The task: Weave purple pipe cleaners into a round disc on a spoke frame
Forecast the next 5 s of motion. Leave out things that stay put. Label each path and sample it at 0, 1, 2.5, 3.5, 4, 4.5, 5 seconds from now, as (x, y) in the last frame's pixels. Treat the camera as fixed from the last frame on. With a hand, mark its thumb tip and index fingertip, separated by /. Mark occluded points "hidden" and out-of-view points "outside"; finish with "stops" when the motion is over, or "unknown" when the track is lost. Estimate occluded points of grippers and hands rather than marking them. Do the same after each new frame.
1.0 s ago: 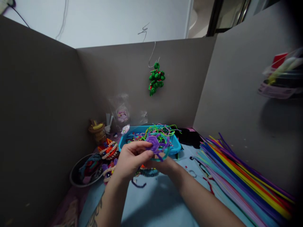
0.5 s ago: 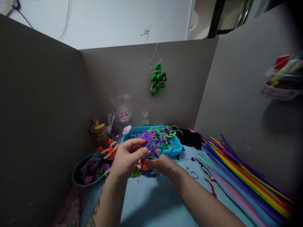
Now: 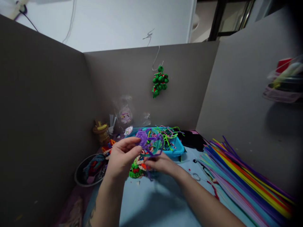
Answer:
purple pipe cleaner disc on spoke frame: (143, 139) (146, 137) (140, 133) (139, 133) (157, 142) (146, 137) (140, 134)
left hand: (143, 147)/(138, 140) (149, 145)/(147, 139) (143, 138)/(138, 134) (141, 139)/(136, 135) (160, 150)/(156, 145) (152, 143)/(146, 139) (144, 138)/(139, 135)
right hand: (145, 161)/(147, 162) (168, 148)/(167, 144) (152, 160)/(145, 160) (163, 151)/(161, 148) (165, 147)/(165, 143) (149, 157)/(155, 153) (148, 204)/(151, 215)

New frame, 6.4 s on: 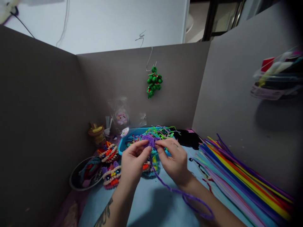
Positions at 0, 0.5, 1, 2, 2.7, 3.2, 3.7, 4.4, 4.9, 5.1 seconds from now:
purple pipe cleaner disc on spoke frame: (149, 141) (147, 141) (148, 141) (133, 136) (146, 140) (149, 141) (148, 144) (148, 147) (151, 140) (152, 138)
left hand: (151, 147)/(148, 142) (150, 147)/(147, 142) (151, 149)/(150, 145) (138, 141)/(134, 137) (148, 145)/(146, 142) (151, 148)/(149, 144) (149, 148)/(148, 146) (149, 153)/(149, 151) (147, 148)/(144, 149) (144, 144)/(141, 147)
right hand: (160, 146)/(155, 145) (156, 150)/(152, 145) (155, 146)/(154, 148) (148, 166)/(140, 163) (154, 148)/(152, 146) (157, 143)/(157, 144) (158, 146)/(157, 147) (153, 149)/(154, 150) (156, 143)/(158, 147) (157, 141)/(158, 145)

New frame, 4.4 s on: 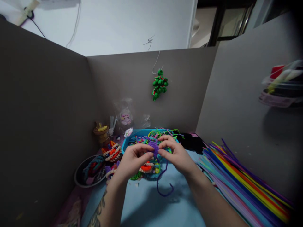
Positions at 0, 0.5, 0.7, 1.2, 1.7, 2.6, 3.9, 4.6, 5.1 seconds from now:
purple pipe cleaner disc on spoke frame: (153, 148) (156, 141) (157, 139) (156, 140) (154, 141) (154, 141) (135, 134) stops
left hand: (154, 154)/(154, 152) (152, 149)/(149, 150) (149, 145)/(146, 147) (147, 143)/(141, 141) (145, 143)/(137, 140) (157, 152)/(159, 147) (137, 143)/(134, 138) (136, 145)/(137, 141) (135, 146)/(136, 141)
right hand: (158, 150)/(159, 151) (161, 144)/(162, 149) (162, 143)/(163, 147) (160, 144)/(162, 147) (159, 144)/(161, 148) (156, 146)/(159, 153) (186, 130)/(189, 127) (186, 139)/(190, 138) (181, 143)/(193, 138)

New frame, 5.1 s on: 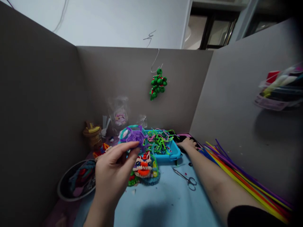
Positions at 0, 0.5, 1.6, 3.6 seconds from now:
purple pipe cleaner disc on spoke frame: (135, 138) (136, 139) (141, 140) (136, 137)
left hand: (137, 151)/(137, 144) (138, 152)/(138, 146) (145, 149)/(144, 144) (140, 149)/(139, 142)
right hand: (176, 143)/(187, 139) (180, 140)/(183, 138) (151, 153)/(155, 151) (188, 145)/(188, 144)

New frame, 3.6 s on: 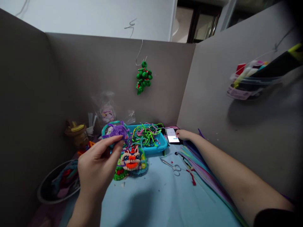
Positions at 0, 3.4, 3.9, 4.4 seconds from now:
purple pipe cleaner disc on spoke frame: (116, 132) (125, 134) (126, 136) (119, 133)
left hand: (121, 144)/(120, 137) (131, 147)/(127, 142) (132, 145)/(132, 140) (123, 142)/(121, 137)
right hand: (175, 137)/(175, 136) (169, 128)/(166, 129) (136, 146)/(135, 136) (136, 143)/(136, 141)

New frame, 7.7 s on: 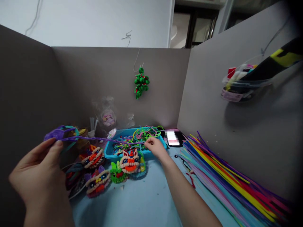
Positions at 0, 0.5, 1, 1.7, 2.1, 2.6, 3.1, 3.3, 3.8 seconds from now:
purple pipe cleaner disc on spoke frame: (56, 134) (67, 137) (105, 136) (125, 138) (94, 134) (112, 136) (129, 140) (131, 140) (133, 138)
right hand: (145, 144)/(147, 145) (153, 145)/(155, 146) (157, 137)/(158, 137) (141, 148)/(142, 144) (144, 149)/(146, 150) (143, 140)/(142, 143) (140, 142)/(140, 143) stops

